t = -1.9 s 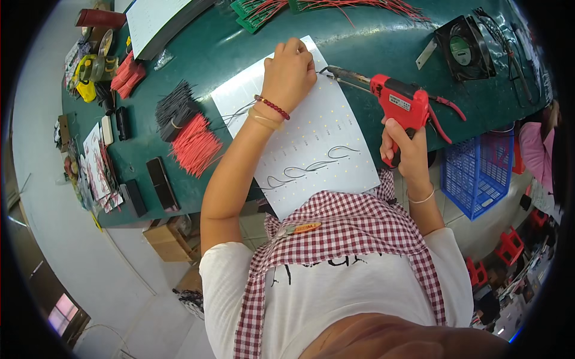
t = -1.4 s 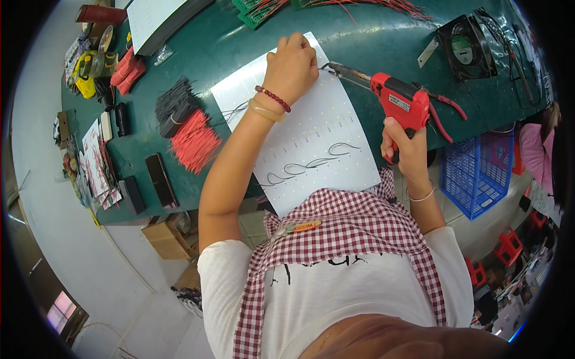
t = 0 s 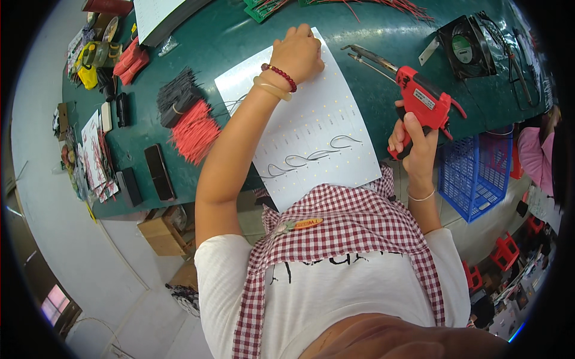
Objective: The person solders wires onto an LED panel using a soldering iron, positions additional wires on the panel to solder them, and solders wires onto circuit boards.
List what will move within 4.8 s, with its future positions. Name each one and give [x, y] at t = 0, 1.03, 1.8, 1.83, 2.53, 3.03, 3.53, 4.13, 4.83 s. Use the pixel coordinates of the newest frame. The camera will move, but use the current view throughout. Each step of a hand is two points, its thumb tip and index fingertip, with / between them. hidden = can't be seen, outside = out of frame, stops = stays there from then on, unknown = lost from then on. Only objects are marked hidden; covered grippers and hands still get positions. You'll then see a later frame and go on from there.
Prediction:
red soldering gun: [422, 99] [430, 103] [385, 96] [385, 96] [400, 95] [420, 100] [424, 97] [379, 92] [362, 91]
short black wire: hidden [302, 71] [302, 70] [302, 70] [303, 69] [275, 65] stops
short black wire: hidden hidden hidden hidden hidden [256, 89] [265, 77] [281, 76] [282, 75]
left hand: [314, 61]/[314, 58] [298, 72]/[296, 72] [296, 68]/[296, 69] [296, 69]/[296, 69] [295, 69]/[295, 69] [250, 94]/[241, 90] [263, 74]/[264, 70] [273, 80]/[271, 79] [275, 78]/[273, 76]
right hand: [407, 113]/[399, 103] [414, 117]/[402, 104] [373, 116]/[368, 114] [372, 116]/[368, 114] [382, 115]/[374, 108] [405, 114]/[394, 105] [408, 113]/[395, 101] [367, 114]/[359, 106] [349, 114]/[353, 124]

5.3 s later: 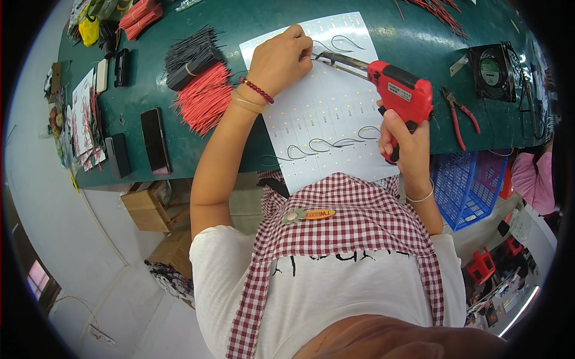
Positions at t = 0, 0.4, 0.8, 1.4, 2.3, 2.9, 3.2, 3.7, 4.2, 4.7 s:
red soldering gun: [401, 92] [425, 95] [434, 92] [402, 88] [397, 90] [412, 94] [419, 96] [430, 100] [435, 100] [390, 90]
short black wire: [314, 56] [303, 53] [290, 50] [314, 54] [314, 54] [316, 54] [316, 54] [286, 46] stops
short black wire: hidden hidden hidden hidden hidden hidden hidden [272, 65] [280, 58] [289, 60]
left hand: [304, 56]/[302, 54] [293, 59]/[290, 52] [286, 61]/[286, 49] [303, 53]/[303, 53] [302, 51]/[299, 51] unknown
right hand: [387, 111]/[382, 112] [410, 112]/[399, 102] [415, 110]/[404, 100] [388, 107]/[386, 118] [382, 110]/[385, 117] [394, 112]/[390, 109] [401, 113]/[393, 104] [412, 117]/[403, 105] [415, 119]/[405, 102] [373, 113]/[373, 113]

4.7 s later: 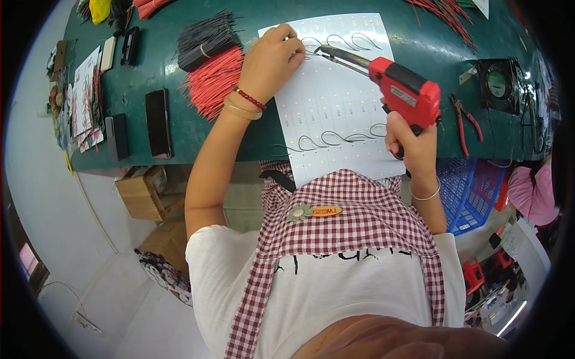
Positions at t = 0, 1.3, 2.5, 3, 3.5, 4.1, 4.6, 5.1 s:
red soldering gun: [406, 92] [389, 95] [447, 101] [429, 87] [394, 80] [377, 77] [387, 81] [372, 79]
short black wire: [309, 54] [305, 56] [281, 49] stops
short black wire: hidden hidden [269, 67] [281, 62] [284, 61] [287, 62] [286, 61] [282, 61]
left hand: [301, 55]/[299, 55] [300, 53]/[299, 50] [251, 63]/[249, 61] [277, 64]/[275, 60] [274, 67]/[275, 61] [277, 62]/[276, 60] stops
right hand: [389, 113]/[388, 114] [372, 115]/[378, 120] [427, 117]/[418, 101] [411, 107]/[401, 93] [378, 103]/[371, 95] [365, 100]/[360, 96] [371, 103]/[369, 104] [359, 102]/[362, 106]

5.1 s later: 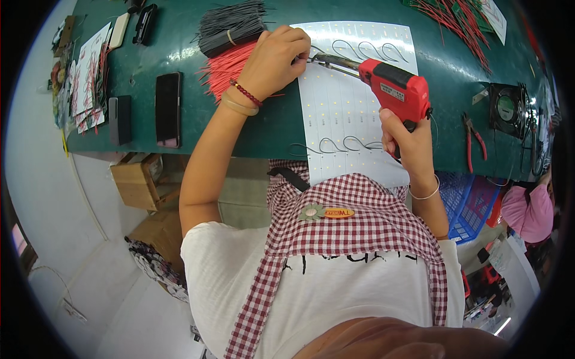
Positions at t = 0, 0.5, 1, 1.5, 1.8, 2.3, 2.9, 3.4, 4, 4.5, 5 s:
red soldering gun: [395, 90] [396, 92] [409, 94] [464, 116] [469, 124] [481, 129] [444, 111] [402, 100] [399, 104] [409, 103] [403, 104]
short black wire: [308, 59] [310, 59] [311, 58] [303, 54] [295, 44] stops
short red wire: hidden hidden hidden hidden hidden hidden [298, 62] [306, 65] [310, 65] stops
left hand: [301, 59]/[302, 56] [303, 57]/[303, 54] [304, 55]/[303, 52] [301, 47]/[298, 41] [271, 47]/[269, 39] [247, 75]/[245, 70] [294, 65]/[288, 60] [299, 64]/[291, 65] [302, 64]/[297, 65] [308, 67]/[301, 66] [307, 65]/[301, 64]
right hand: [381, 111]/[381, 114] [380, 114]/[381, 118] [391, 115]/[387, 114] [450, 129]/[436, 117] [457, 134]/[443, 122] [468, 140]/[454, 123] [428, 131]/[414, 117] [384, 121]/[378, 115] [383, 124]/[381, 126] [390, 124]/[390, 126] [387, 124]/[384, 122]

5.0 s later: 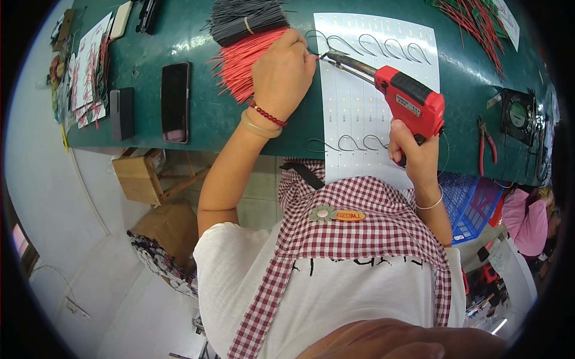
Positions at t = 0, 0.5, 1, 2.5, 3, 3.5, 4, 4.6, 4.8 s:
red soldering gun: [411, 101] [442, 107] [458, 102] [424, 100] [424, 100] [452, 98] [455, 104] [443, 108] [441, 108]
short red wire: hidden hidden hidden [331, 55] [333, 55] [325, 56] [348, 51] [350, 55] [351, 56]
left hand: [310, 57]/[304, 56] [309, 57]/[301, 54] [296, 55]/[286, 55] [325, 54]/[318, 53] [324, 53]/[319, 49] [315, 56]/[306, 52] [339, 49]/[336, 47] [346, 51]/[339, 52] [347, 51]/[340, 52]
right hand: [393, 121]/[390, 119] [424, 123]/[414, 109] [452, 116]/[433, 108] [410, 119]/[402, 116] [411, 119]/[402, 112] [443, 110]/[425, 103] [446, 118]/[429, 107] [430, 122]/[419, 117] [427, 124]/[418, 119]

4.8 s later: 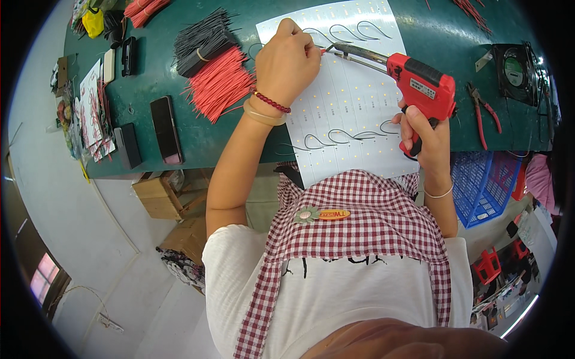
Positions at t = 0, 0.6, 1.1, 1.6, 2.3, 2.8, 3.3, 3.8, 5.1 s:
red soldering gun: [422, 85] [421, 87] [444, 90] [452, 89] [439, 92] [448, 94] [457, 95] [460, 94] [458, 101]
short red wire: [323, 52] [323, 50] [322, 48] [260, 63] stops
short red wire: hidden hidden hidden [310, 35] [344, 46] [344, 47] [342, 44] hidden hidden
left hand: [314, 49]/[309, 51] [313, 48]/[308, 50] [313, 48]/[305, 51] [297, 35]/[285, 37] [336, 45]/[329, 45] [333, 43]/[325, 44] [331, 44]/[322, 44] [318, 29]/[308, 25] [349, 42]/[342, 40]
right hand: [409, 106]/[400, 103] [406, 107]/[405, 116] [428, 109]/[417, 94] [439, 107]/[428, 95] [425, 110]/[417, 106] unknown

